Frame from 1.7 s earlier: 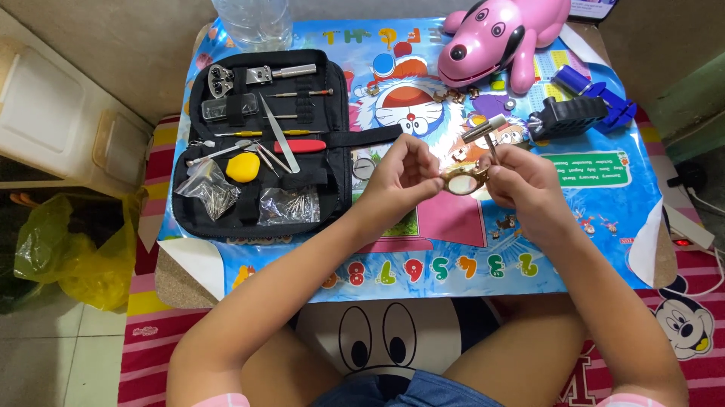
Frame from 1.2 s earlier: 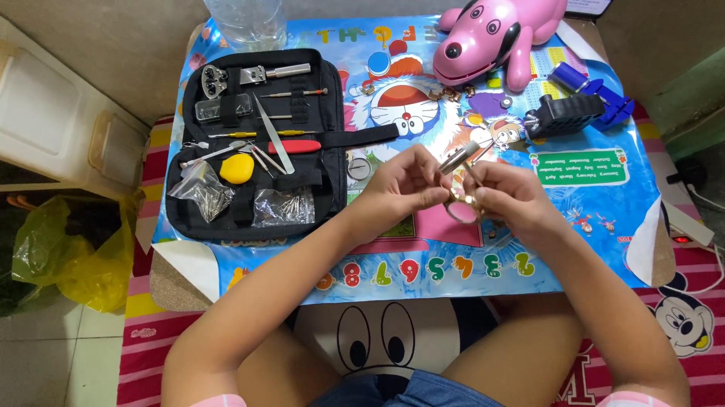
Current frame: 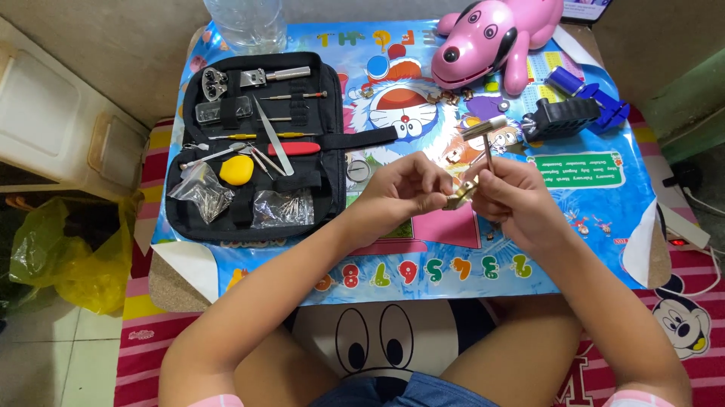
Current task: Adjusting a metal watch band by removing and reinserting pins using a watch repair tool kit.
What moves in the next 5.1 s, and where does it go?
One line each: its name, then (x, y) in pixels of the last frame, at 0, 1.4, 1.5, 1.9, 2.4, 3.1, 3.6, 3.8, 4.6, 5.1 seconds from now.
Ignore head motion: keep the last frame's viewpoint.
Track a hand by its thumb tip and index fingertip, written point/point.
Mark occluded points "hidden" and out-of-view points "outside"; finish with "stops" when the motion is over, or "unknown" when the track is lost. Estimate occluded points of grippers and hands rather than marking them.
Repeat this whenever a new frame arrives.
gold watch case: (462, 193) (454, 178) (454, 176) (452, 176) (452, 174) (434, 159) (416, 146) (412, 141) (414, 139) (418, 140)
small watchmaker's hammer: (487, 147) (489, 157) (485, 157) (470, 143) (474, 162) (483, 137) (473, 139) (446, 156) (457, 151) (457, 154)
left hand: (446, 197)/(425, 189) (452, 202)/(461, 154) (449, 194)/(459, 151) (438, 181)/(449, 154) (438, 179)/(448, 154) (419, 167)/(411, 124) (392, 143)/(392, 115) (386, 139)/(394, 118) (394, 140)/(405, 122) (392, 140)/(403, 122)
right hand: (483, 172)/(467, 184) (446, 192)/(467, 186) (449, 186)/(467, 182) (469, 165)/(457, 162) (457, 176)/(453, 166) (478, 153)/(457, 148) (480, 154)/(478, 133) (455, 162)/(455, 149) (465, 156)/(468, 143) (461, 158)/(465, 144)

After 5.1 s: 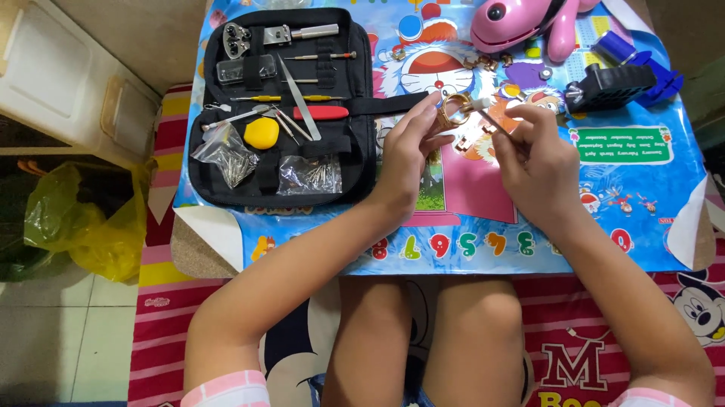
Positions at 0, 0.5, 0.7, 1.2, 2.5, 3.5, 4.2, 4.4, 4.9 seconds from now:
gold watch case: (455, 110) (463, 129) (456, 126) (455, 130) (446, 134) (448, 114) (440, 117) (442, 116) (433, 104)
small watchmaker's hammer: (498, 124) (516, 110) (508, 122) (514, 120) (492, 130) (488, 120) (474, 126) (470, 125) (499, 94)
left hand: (429, 107)/(437, 90) (460, 133)/(457, 112) (457, 127)/(456, 110) (460, 138)/(445, 125) (459, 129)/(436, 114) (420, 108)/(437, 98) (411, 102)/(429, 92) (416, 101)/(431, 92) (424, 112)/(408, 82)
right hand: (502, 129)/(509, 113) (522, 118)/(528, 104) (510, 125)/(514, 116) (520, 127)/(508, 119) (512, 138)/(500, 123) (511, 127)/(494, 107) (491, 131)/(475, 124) (489, 131)/(481, 123) (523, 125)/(506, 96)

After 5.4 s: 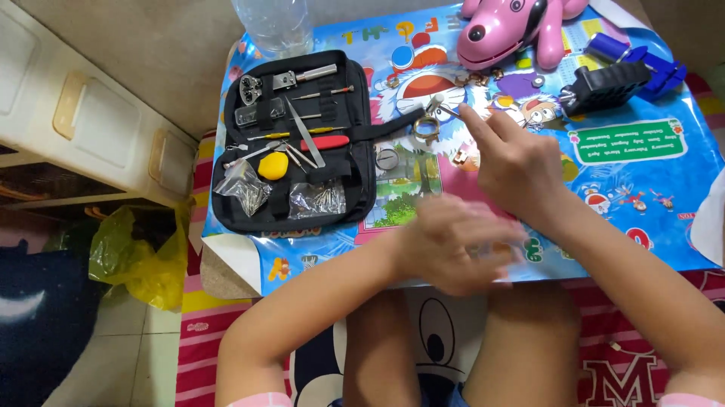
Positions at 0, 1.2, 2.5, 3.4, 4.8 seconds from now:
gold watch case: (426, 129) (426, 129) (472, 176) (467, 149) hidden
small watchmaker's hammer: (450, 111) (438, 111) (455, 137) stops
left hand: (513, 265)/(514, 256) (531, 308)/(547, 325) (468, 146)/(473, 148) (463, 135)/(465, 130) (493, 216)/(487, 206)
right hand: (485, 134)/(458, 108) (487, 137)/(462, 108) (495, 150)/(484, 115) (470, 157)/(465, 152) (488, 126)/(463, 131)

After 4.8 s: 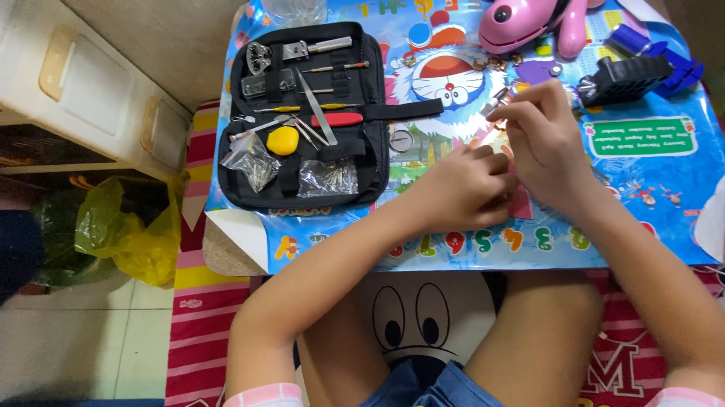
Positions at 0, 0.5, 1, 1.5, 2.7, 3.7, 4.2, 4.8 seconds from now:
left hand: (511, 204)/(505, 194) (504, 216)/(485, 201) (499, 221)/(501, 201) (508, 198)/(498, 191) (491, 150)/(486, 142) (497, 155)/(493, 147) (508, 147)/(495, 148) (504, 146)/(493, 150)
right hand: (515, 111)/(489, 114) (396, 134)/(383, 122) (434, 95)/(429, 85) outside (508, 131)/(510, 118) (502, 124)/(510, 114) (506, 120)/(497, 125) (509, 120)/(501, 124)

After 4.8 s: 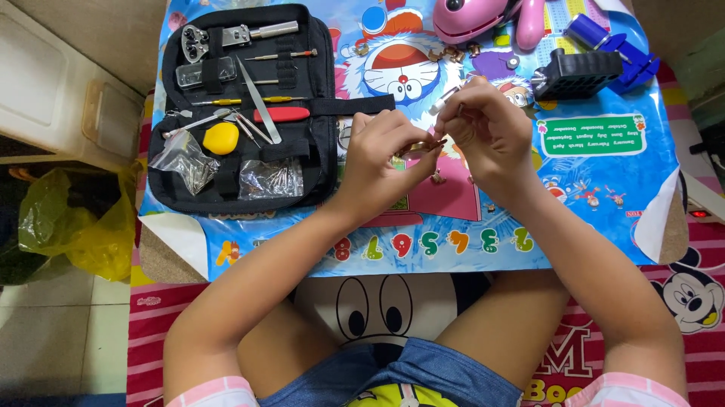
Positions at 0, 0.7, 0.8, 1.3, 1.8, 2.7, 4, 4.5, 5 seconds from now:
gold watch case: (423, 146) (410, 137) (404, 123) (396, 128) (405, 128) (401, 130) (396, 122) (370, 101) (367, 99)
small watchmaker's hammer: (446, 102) (446, 102) (446, 102) (460, 121) (421, 132) (434, 136) (456, 104) (456, 121) (449, 113)
left hand: (446, 144)/(436, 147) (427, 140)/(426, 136) (424, 128)/(419, 118) (409, 143)/(413, 96) (389, 133)/(384, 115) (400, 144)/(393, 124) (387, 123)/(394, 114) (379, 106)/(376, 90) (381, 96)/(382, 80)
right hand: (451, 116)/(444, 120) (461, 103)/(454, 97) (444, 120)/(442, 77) (496, 148)/(500, 134) (460, 144)/(451, 128) (479, 151)/(458, 134) (489, 120)/(486, 111) (476, 128)/(481, 117) (404, 129)/(396, 105)

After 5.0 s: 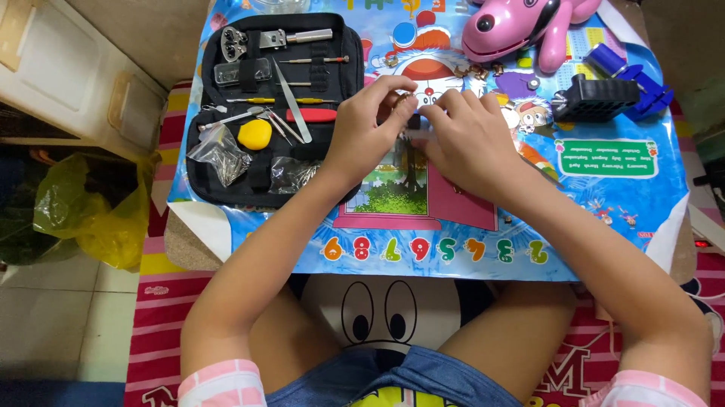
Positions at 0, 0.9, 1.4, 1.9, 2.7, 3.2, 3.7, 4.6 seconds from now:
gold watch case: (401, 103) (424, 141) (419, 140) (420, 144) (451, 150) (480, 125) (486, 129) (469, 133)
small watchmaker's hammer: (479, 123) (468, 107) stops
left hand: (414, 101)/(417, 87) (421, 103)/(429, 126) (401, 100)/(429, 117) (386, 98)/(448, 108) (455, 129)/(468, 110) (468, 136)/(476, 126) (465, 131)/(465, 129) (442, 134)/(453, 130)
right hand: (429, 136)/(423, 112) (438, 135)/(441, 128) (419, 154)/(432, 142) (427, 152)/(419, 159) (444, 171)/(449, 138) (470, 136)/(479, 112) (477, 133)/(487, 117) (465, 129)/(471, 127)

